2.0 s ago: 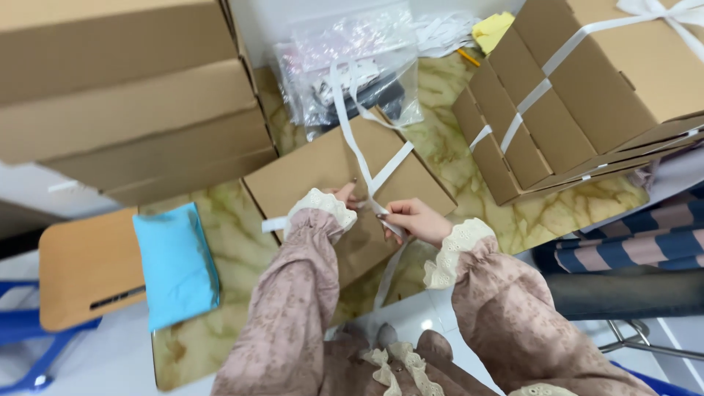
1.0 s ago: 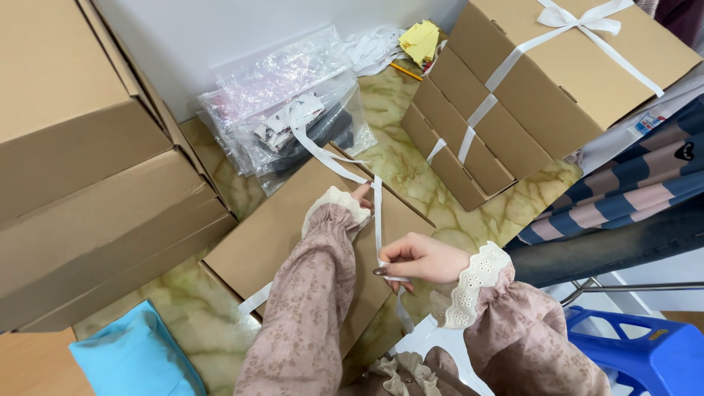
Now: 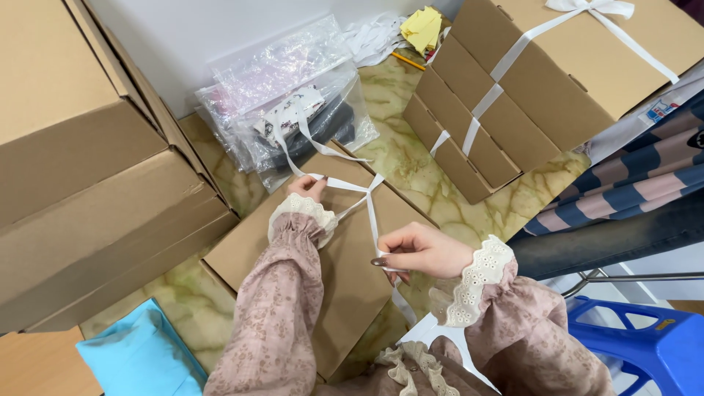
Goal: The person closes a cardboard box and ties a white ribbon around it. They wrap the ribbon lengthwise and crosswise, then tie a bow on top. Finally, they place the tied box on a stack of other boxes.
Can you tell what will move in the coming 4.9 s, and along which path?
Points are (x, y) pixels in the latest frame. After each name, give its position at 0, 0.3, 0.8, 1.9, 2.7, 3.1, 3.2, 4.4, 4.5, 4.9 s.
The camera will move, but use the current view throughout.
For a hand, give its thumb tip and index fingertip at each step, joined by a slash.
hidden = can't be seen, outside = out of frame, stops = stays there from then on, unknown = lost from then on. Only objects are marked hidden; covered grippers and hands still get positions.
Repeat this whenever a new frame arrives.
flat brown cardboard box: (330, 251) (330, 251) (327, 260) (325, 270) (375, 230) (378, 224) (378, 223) (386, 212) stops
white ribbon: (368, 192) (362, 199) (358, 208) (311, 277) (381, 217) (378, 209) (379, 207) (393, 201) stops
left hand: (328, 180)/(323, 188) (309, 190)/(302, 196) (305, 199)/(298, 204) (262, 292)/(227, 294) (331, 265)/(284, 265) (335, 261)/(289, 264) (336, 262)/(290, 265) (316, 239)/(300, 238) (326, 207)/(317, 212) (380, 172)/(373, 170)
right hand: (380, 264)/(389, 275) (370, 268)/(379, 279) (329, 265)/(337, 278) (316, 271)/(323, 283) (350, 250)/(356, 260) (343, 251)/(346, 259) (343, 250)/(346, 259) (368, 253)/(372, 263) (373, 253)/(377, 263) (385, 251)/(390, 261)

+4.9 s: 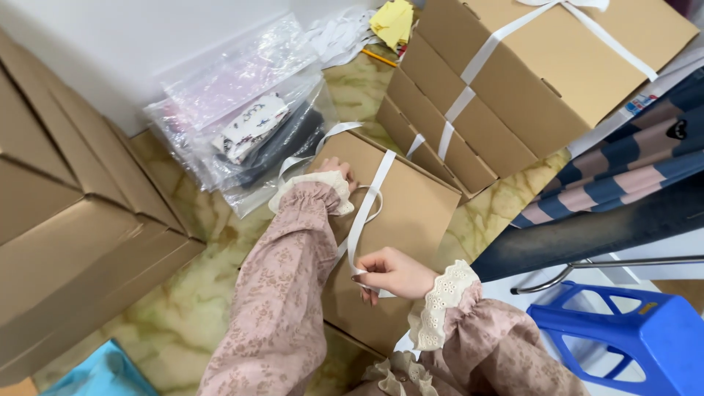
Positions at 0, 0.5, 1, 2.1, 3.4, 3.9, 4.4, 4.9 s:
left hand: (354, 183)/(347, 181) (355, 192)/(346, 190) (356, 193)/(355, 184) (328, 195)/(323, 204) (291, 191)/(285, 194) (293, 189)/(276, 189) (295, 190)/(263, 177) (294, 189)/(268, 187)
right hand: (356, 281)/(362, 292) (358, 278)/(362, 290) (369, 277)/(373, 289) (442, 255)/(444, 270) (472, 258)/(474, 267) (453, 262)/(453, 270) (445, 256)/(457, 252) (422, 245)/(426, 253)

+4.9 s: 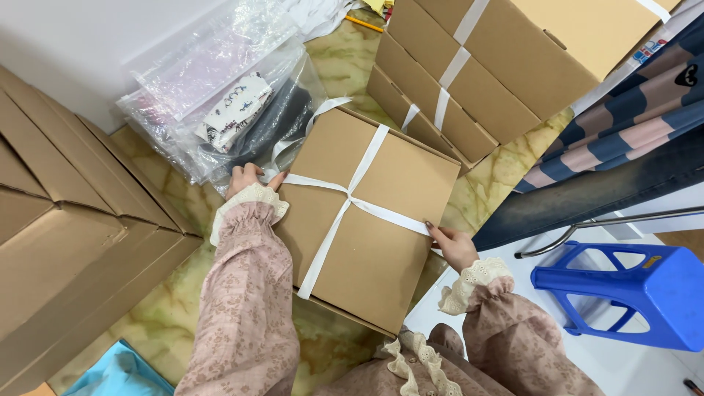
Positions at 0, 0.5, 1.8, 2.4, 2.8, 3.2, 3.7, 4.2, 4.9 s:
flat brown cardboard box: (352, 212) (352, 212) (352, 212) (352, 212) (352, 212) (352, 212) (359, 213) (359, 213) (382, 190)
left hand: (285, 176)/(258, 177) (272, 176)/(252, 177) (249, 172)/(259, 165) (149, 85)/(148, 80) (218, 146)/(184, 139) (299, 162)/(283, 164) (310, 158)/(298, 179) (312, 167)/(295, 187) (267, 166)/(265, 162)
right hand: (423, 225)/(427, 231) (423, 228)/(427, 233) (424, 230)/(429, 234) (421, 230)/(427, 235) (420, 229)/(428, 234) (419, 227)/(429, 232) (425, 221)/(429, 231) (423, 213)/(433, 228) (486, 186)/(462, 195)

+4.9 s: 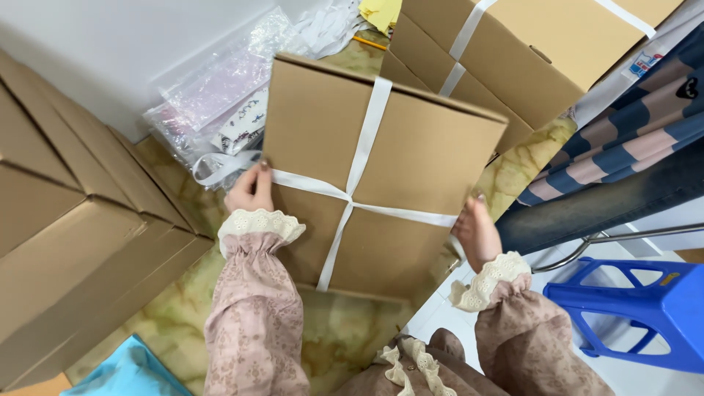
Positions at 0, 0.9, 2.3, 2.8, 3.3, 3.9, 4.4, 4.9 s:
flat brown cardboard box: (368, 185) (384, 258) (364, 264) stops
white ribbon: (350, 199) (365, 246) (353, 277) (353, 300) (350, 336) (343, 355) (345, 345) (346, 340)
left hand: (266, 164)/(265, 161) (234, 261)/(230, 238) (266, 283)/(254, 262) (199, 283)/(185, 261) (85, 314)/(49, 292) (29, 360)/outside (128, 324)/(102, 294) (149, 318)/(68, 333)
right hand: (470, 185)/(449, 194) (486, 209)/(462, 189) (437, 211)/(445, 193) (463, 170)/(463, 151) (437, 156)/(430, 136) (480, 113)/(474, 95) (565, 51)/(565, 34) (398, 124)/(382, 107)

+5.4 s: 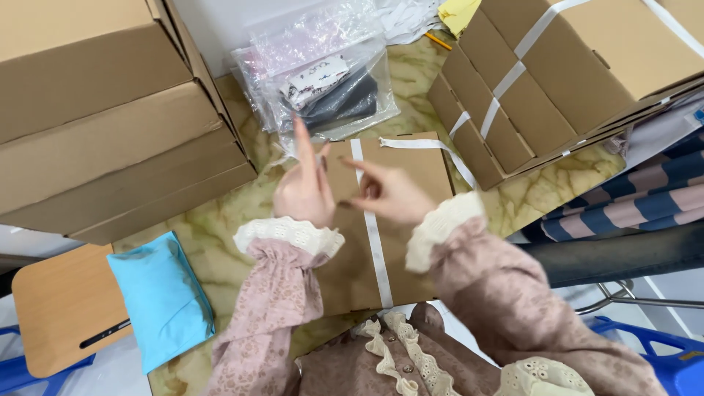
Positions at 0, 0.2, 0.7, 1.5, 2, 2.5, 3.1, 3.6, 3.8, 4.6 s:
white ribbon: (373, 230) (363, 175) (364, 196) (368, 218) (369, 220) (367, 221) (363, 221) (365, 223) stops
left hand: (320, 161)/(298, 117) (352, 174)/(344, 128) (344, 185)/(336, 144) (350, 219)/(348, 210) (358, 228)/(358, 237) (351, 228)/(349, 241) (344, 230)/(344, 239) (345, 232)/(346, 239) (349, 232)/(348, 239) (363, 230)/(360, 238)
right hand: (353, 203)/(345, 162) (344, 207)/(340, 175) (402, 163)/(373, 174) (403, 184)/(386, 196) (378, 207)/(371, 210) (377, 214)/(381, 212) (367, 235)/(371, 233) (368, 239)/(375, 233) (370, 238)/(376, 234) (375, 235)/(375, 230)

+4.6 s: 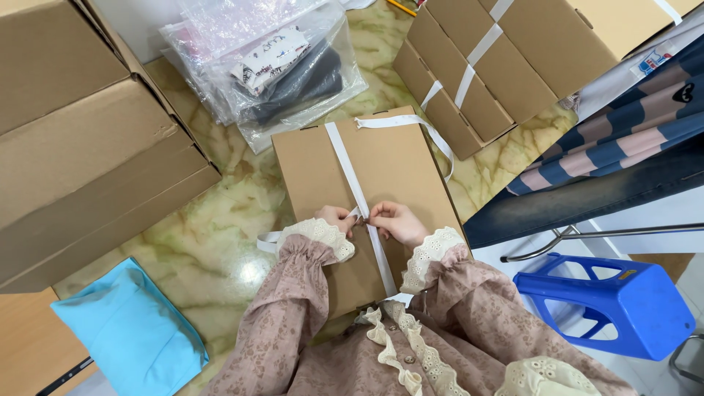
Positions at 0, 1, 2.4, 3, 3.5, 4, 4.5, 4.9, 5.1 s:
white ribbon: (363, 212) (368, 211) (368, 214) (361, 216) (358, 218) (369, 215) (367, 216) (376, 210) (385, 210)
left hand: (357, 219)/(356, 228) (370, 218)/(368, 226) (331, 216)/(331, 206) (330, 219)/(287, 205) (335, 210)/(296, 191) (360, 201)/(333, 177) stops
right hand: (372, 222)/(370, 217) (377, 212)/(375, 210) (468, 181)/(469, 184) (482, 178)/(483, 182) (482, 175)/(486, 176) (388, 127)/(388, 111) (385, 105)/(384, 105) (501, 60)/(497, 62) (544, 59)/(539, 62)

